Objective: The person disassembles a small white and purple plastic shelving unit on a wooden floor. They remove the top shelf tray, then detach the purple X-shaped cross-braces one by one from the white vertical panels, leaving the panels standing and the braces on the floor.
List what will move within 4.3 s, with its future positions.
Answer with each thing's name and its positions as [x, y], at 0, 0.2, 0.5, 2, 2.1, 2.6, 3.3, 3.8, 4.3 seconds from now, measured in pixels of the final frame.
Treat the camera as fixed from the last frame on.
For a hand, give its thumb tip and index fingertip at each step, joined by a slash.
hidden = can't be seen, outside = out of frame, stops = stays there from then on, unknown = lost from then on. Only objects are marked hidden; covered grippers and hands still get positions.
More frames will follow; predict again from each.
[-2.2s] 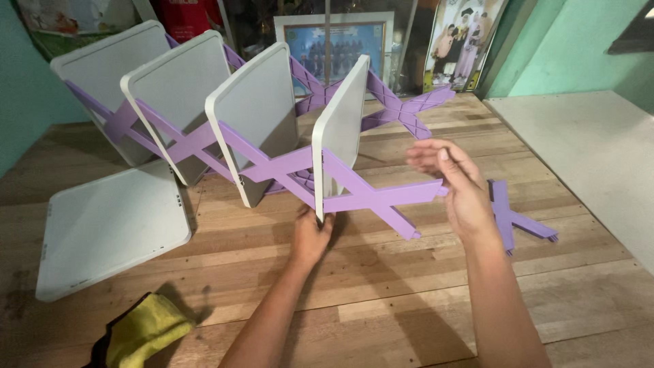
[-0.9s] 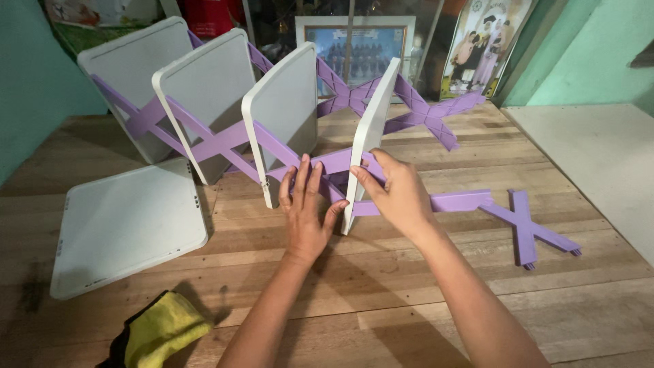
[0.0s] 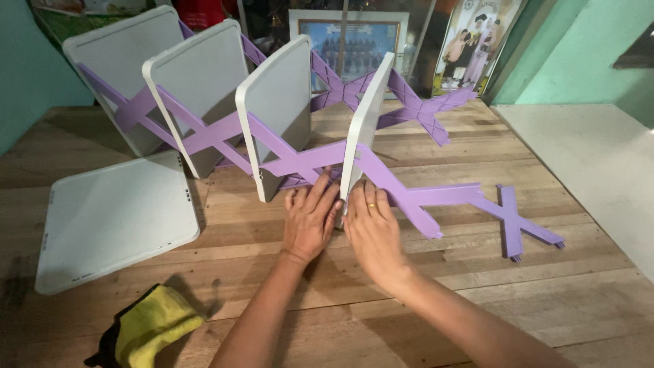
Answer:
purple X-shaped cross-brace: [403, 196] [402, 196] [403, 196] [466, 184] [462, 188] [429, 213] [421, 208] [510, 208] [512, 215]
left hand: [338, 204]/[336, 184] [338, 205]/[337, 184] [340, 206]/[338, 184] [340, 207]/[329, 180] [339, 207]/[329, 179] [367, 217]/[365, 215] [363, 216]/[362, 212] [366, 218]/[355, 196] [369, 218]/[358, 197]
right hand: [344, 215]/[360, 189] [348, 215]/[362, 198] [343, 207]/[357, 189] [376, 200]/[411, 190] [371, 204]/[407, 194] [368, 226]/[375, 184] [414, 231]/[436, 195] [492, 226]/[523, 207] [490, 230]/[532, 213]

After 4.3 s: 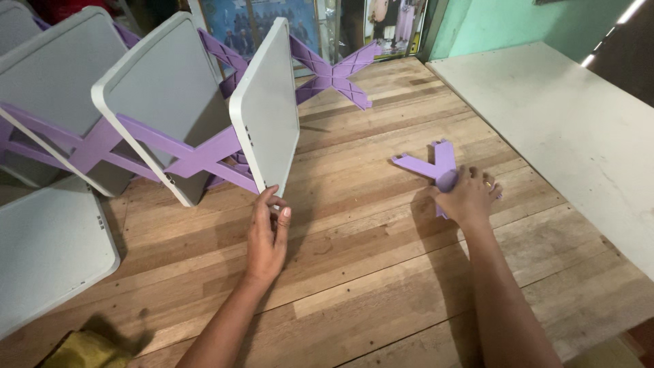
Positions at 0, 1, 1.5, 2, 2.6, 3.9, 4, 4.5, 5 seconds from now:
white and purple shelving unit: [131, 117] [119, 100] [141, 105] [153, 76] [140, 97] [145, 130] [143, 130] [125, 140] [103, 138]
purple X-shaped cross-brace: [333, 76] [333, 76] [333, 76] [333, 76] [333, 76] [333, 76] [333, 76] [333, 76] [355, 105]
left hand: [288, 207]/[276, 186] [204, 176]/[169, 160] [201, 169]/[136, 154] [225, 176]/[175, 154] [143, 224]/[109, 203] [154, 228]/[112, 210] [160, 226]/[118, 207] [137, 211]/[106, 191] [242, 171]/[213, 135]
right hand: [428, 192]/[466, 168] [300, 100]/[301, 100] [247, 79]/[260, 67] [256, 114]/[290, 50] [225, 189]/[250, 125] [258, 224]/[255, 199] [259, 225]/[259, 197] [239, 231]/[265, 189] [236, 138]/[244, 113]

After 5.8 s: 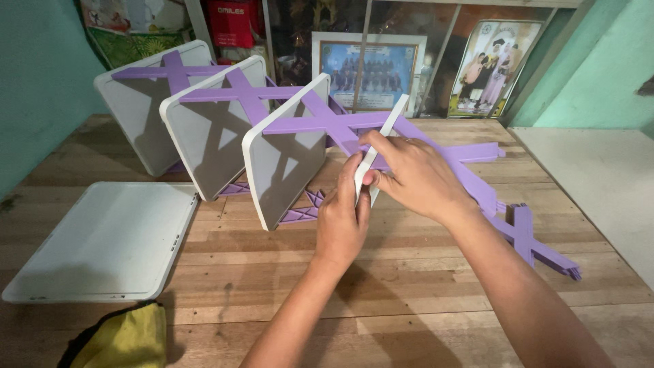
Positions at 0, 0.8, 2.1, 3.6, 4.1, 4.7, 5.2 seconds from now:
purple X-shaped cross-brace: [446, 156] [448, 157] [447, 153] [452, 154] [451, 156] [444, 155] [503, 173]
left hand: [365, 192]/[354, 154] [369, 191]/[354, 154] [365, 189]/[353, 152] [377, 189]/[363, 153] [396, 135]/[389, 112] [401, 135]/[392, 118] [400, 129]/[390, 108]
right hand: [360, 177]/[367, 141] [355, 181]/[370, 144] [360, 179]/[367, 134] [384, 131]/[388, 124] [402, 139]/[389, 124] [403, 132]/[407, 118] [462, 133]/[472, 121]

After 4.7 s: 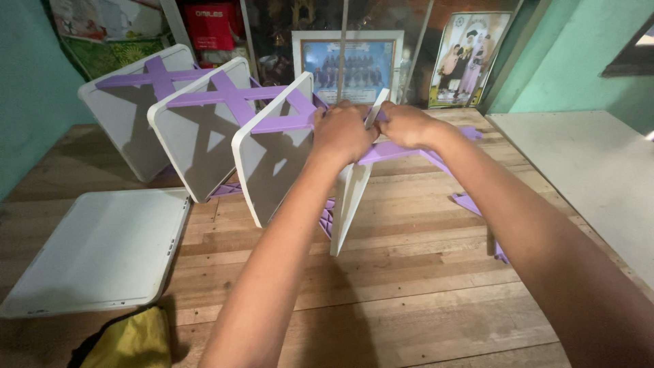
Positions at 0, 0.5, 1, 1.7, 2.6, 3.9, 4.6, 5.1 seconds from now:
white and purple shelving unit: [239, 137] [233, 136] [250, 147] [250, 147] [250, 147] [250, 147] [250, 147] [238, 139]
purple X-shaped cross-brace: [421, 147] [476, 160] [477, 205] [514, 222] stops
left hand: [377, 129]/[368, 113] [375, 124]/[365, 103] [445, 190]/[438, 175] [479, 202]/[470, 197] [476, 210]/[478, 192] [489, 233]/[482, 196] [398, 175]/[404, 165] [274, 147]/[254, 121]
right hand: [380, 126]/[384, 113] [436, 124]/[446, 112] [468, 163]/[474, 155] [546, 233]/[557, 218] [541, 242]/[543, 217] [557, 236]/[565, 215] [404, 205]/[405, 178] [363, 132]/[376, 121]

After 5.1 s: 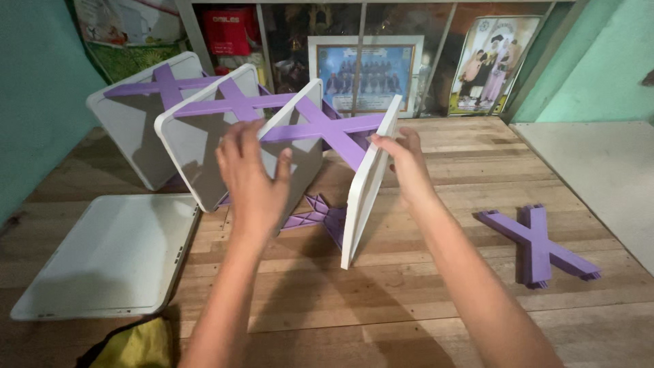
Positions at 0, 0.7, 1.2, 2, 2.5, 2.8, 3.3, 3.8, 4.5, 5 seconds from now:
white and purple shelving unit: [255, 141] [276, 131] [279, 122] [265, 138] [261, 135] stops
left hand: [286, 152]/[266, 125] [270, 173]/[263, 162] [293, 202]/[289, 194] [295, 224]/[285, 220] [385, 201]/[372, 183] [389, 206]/[379, 186] [388, 205]/[386, 198] [390, 207]/[386, 202] [365, 244]/[365, 224] [368, 241]/[365, 232]
right hand: [380, 138]/[394, 127] [386, 148]/[395, 116] [381, 190]/[419, 130] [367, 226]/[393, 187] [368, 223]/[389, 189] [371, 224]/[382, 194] [369, 222]/[381, 200] [369, 224]/[381, 200] [364, 242]/[384, 198] [370, 241]/[382, 202]

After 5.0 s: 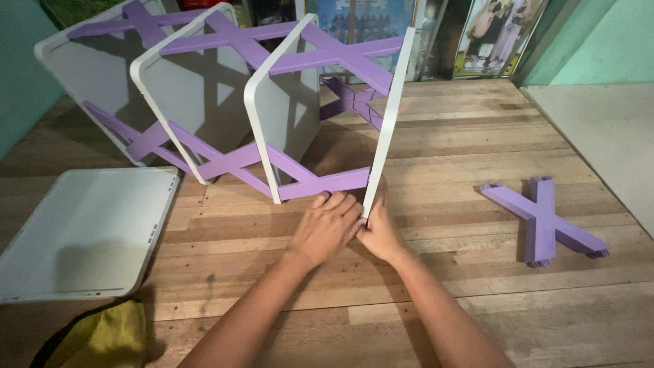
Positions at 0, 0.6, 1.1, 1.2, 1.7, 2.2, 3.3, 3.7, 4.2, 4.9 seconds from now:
white and purple shelving unit: [240, 104] [235, 102] [234, 102] [234, 102] [238, 105] [237, 103] [237, 107] [232, 107] [249, 82] [243, 82]
left hand: [360, 222]/[357, 212] [368, 223]/[354, 215] [368, 221]/[363, 200] [367, 215]/[360, 190] [374, 184]/[368, 167] [375, 187]/[375, 166] [286, 100]/[249, 74] [268, 107]/[266, 118] [271, 120]/[273, 116] [277, 149]/[275, 144]
right hand: [362, 221]/[376, 178] [359, 223]/[371, 185] [352, 217]/[383, 169] [356, 208]/[387, 165] [359, 199]/[381, 163] [361, 198]/[380, 163] [342, 213]/[388, 166] [335, 212]/[379, 164] [349, 202]/[389, 161] [358, 195]/[387, 158]

